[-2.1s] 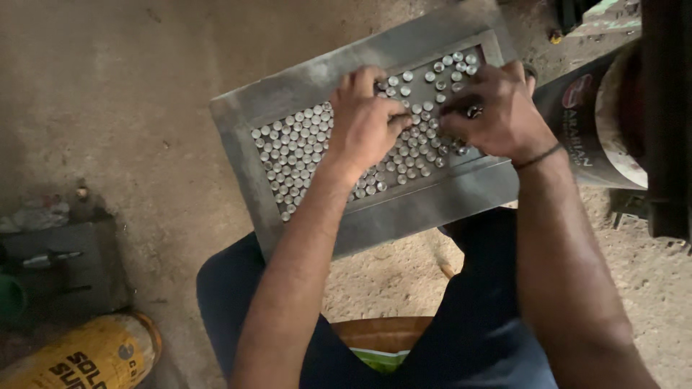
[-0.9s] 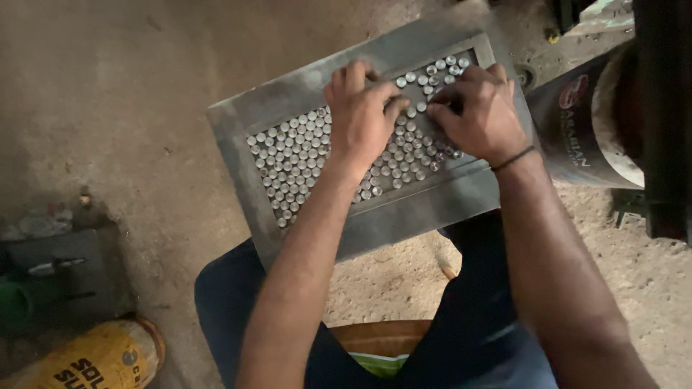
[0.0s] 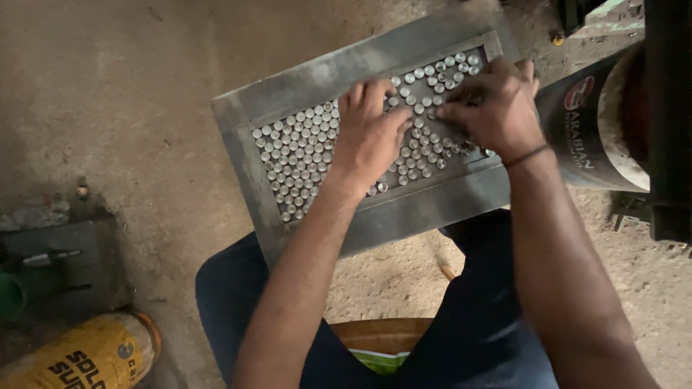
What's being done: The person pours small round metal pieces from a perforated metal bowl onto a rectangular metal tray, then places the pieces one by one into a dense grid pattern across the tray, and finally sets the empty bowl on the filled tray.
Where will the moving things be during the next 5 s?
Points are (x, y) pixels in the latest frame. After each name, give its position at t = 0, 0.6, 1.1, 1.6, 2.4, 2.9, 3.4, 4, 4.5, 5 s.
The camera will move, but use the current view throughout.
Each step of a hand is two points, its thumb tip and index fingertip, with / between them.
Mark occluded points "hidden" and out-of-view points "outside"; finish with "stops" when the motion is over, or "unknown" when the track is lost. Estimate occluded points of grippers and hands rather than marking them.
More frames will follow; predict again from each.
left hand: (407, 128)/(410, 117) (406, 125)/(405, 115) (405, 121)/(403, 114) (411, 148)/(407, 138) (378, 114)/(369, 105) (235, 144)/(217, 138) (254, 139)/(247, 142) (257, 132)/(253, 138) (254, 130)/(249, 135) (253, 135)/(252, 141)
right hand: (444, 114)/(452, 98) (434, 125)/(439, 110) (446, 153)/(443, 142) (446, 171)/(455, 160) (391, 189)/(403, 182) (404, 161)/(419, 143) (380, 208)/(420, 148) (367, 142)/(362, 122) (367, 111)/(375, 112) (427, 159)/(450, 129)

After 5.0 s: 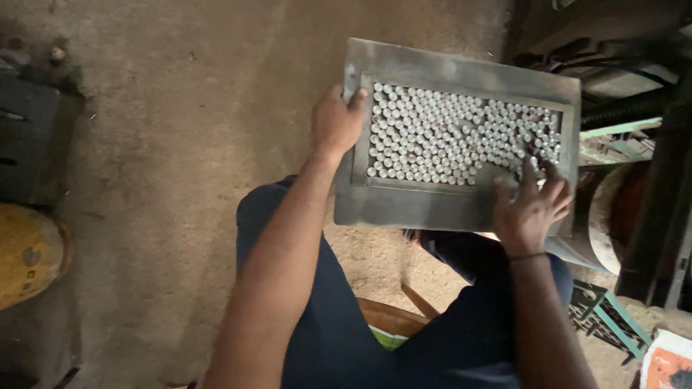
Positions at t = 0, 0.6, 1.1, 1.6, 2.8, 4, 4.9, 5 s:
rectangular metal tray: (462, 138) (452, 140) (437, 135) (442, 140) stops
left hand: (364, 92)/(349, 98) (359, 87)/(341, 91) (354, 69)/(336, 71) (444, 124)/(453, 103) (493, 178)/(499, 165) (507, 172)/(509, 163) (506, 159)/(518, 150) (511, 159)/(533, 146)
right hand: (497, 178)/(520, 163) (503, 176)/(543, 154) (442, 195)/(496, 163) (489, 181)/(540, 155) (543, 153)/(551, 146) (538, 149)/(542, 148) (538, 159)/(542, 157) (530, 167)/(536, 163)

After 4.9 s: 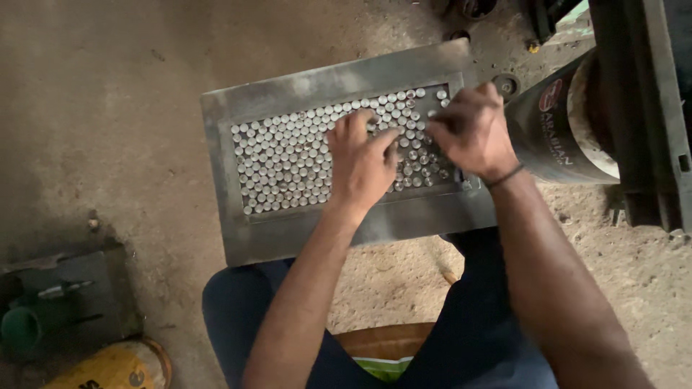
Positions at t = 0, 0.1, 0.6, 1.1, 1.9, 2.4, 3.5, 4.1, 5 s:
left hand: (396, 147)/(399, 133) (402, 143)/(412, 121) (409, 147)/(408, 134) (410, 136)/(408, 126) (411, 136)/(408, 129) (428, 170)/(425, 161) (436, 128)/(431, 120) (431, 125)/(426, 118) (413, 160)/(407, 152)
right hand: (432, 126)/(437, 120) (430, 137)/(436, 130) (429, 135)/(436, 129) (433, 124)/(437, 119) (441, 134)/(445, 124) (452, 126)/(454, 114) (458, 152)/(456, 132) (453, 151)/(452, 135) (437, 138)/(445, 126)

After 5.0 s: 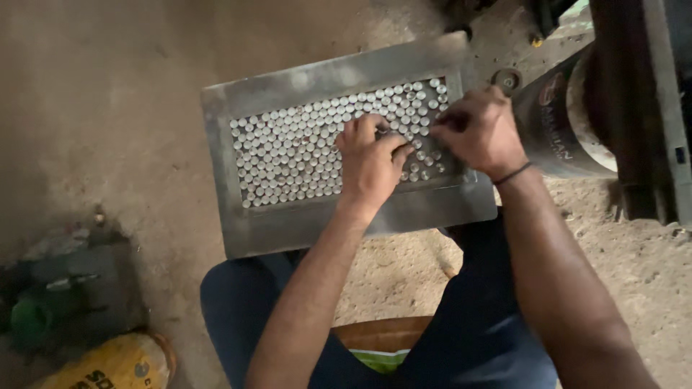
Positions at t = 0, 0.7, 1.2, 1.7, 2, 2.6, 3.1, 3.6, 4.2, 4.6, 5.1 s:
left hand: (409, 153)/(403, 145) (407, 158)/(404, 149) (401, 140)/(395, 132) (401, 168)/(398, 158) (399, 155)/(396, 145) (395, 157)/(393, 153) (382, 153)/(377, 145) (389, 165)/(382, 153) (375, 160)/(375, 148) (375, 166)/(372, 156) (366, 158)/(365, 149)
right hand: (433, 131)/(442, 120) (430, 146)/(432, 134) (432, 136)/(439, 129) (418, 153)/(424, 144) (425, 136)/(435, 132) (429, 160)/(424, 144) (423, 155)/(423, 145) (407, 156)/(410, 145) (401, 183)/(405, 171) (405, 168)/(409, 158) (375, 186)/(377, 174)

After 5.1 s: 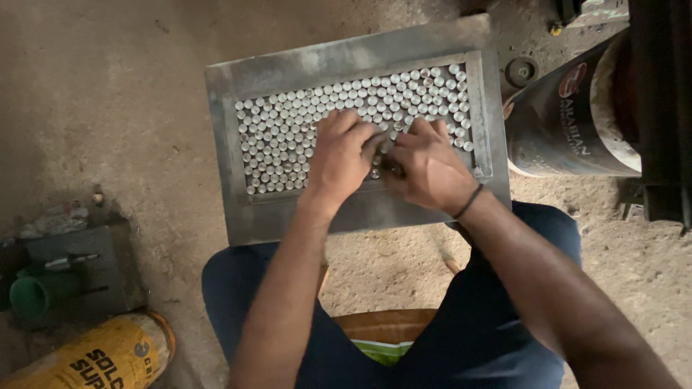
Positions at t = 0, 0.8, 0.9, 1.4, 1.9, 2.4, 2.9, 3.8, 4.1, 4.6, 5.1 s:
rectangular metal tray: (355, 129) (355, 129) (355, 129) (358, 125) (354, 125) (353, 128) (350, 128) (343, 132) (340, 133) (337, 137) (334, 140)
left hand: (379, 147)/(378, 137) (370, 174)/(356, 166) (346, 163)/(337, 157) (214, 130)/(198, 133) (219, 133)/(211, 114) (219, 133)/(213, 116) (218, 132)/(212, 115) (216, 130)/(210, 113) (217, 131)/(210, 114) (218, 134)/(212, 118) (220, 136)/(214, 119)
right hand: (387, 176)/(390, 164) (453, 143)/(499, 100) (432, 171)/(486, 119) (364, 192)/(410, 130) (399, 170)/(449, 115) (408, 173)/(421, 143) (400, 169)/(400, 161) (380, 169)/(383, 160) (403, 164)/(410, 155) (396, 192)/(437, 140) (409, 164)/(463, 115)

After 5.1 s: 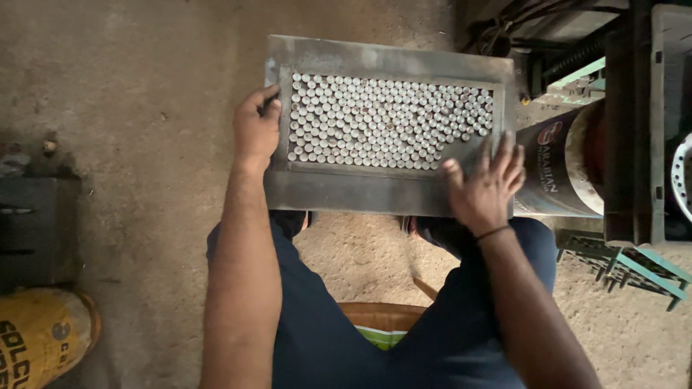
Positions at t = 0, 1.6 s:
rectangular metal tray: (389, 123) (399, 141)
perforated metal bowl: (683, 178) (511, 101)
left hand: (282, 95)/(279, 79) (90, 243)/(82, 237)
right hand: (443, 160)/(490, 131) (514, 191)/(510, 171)

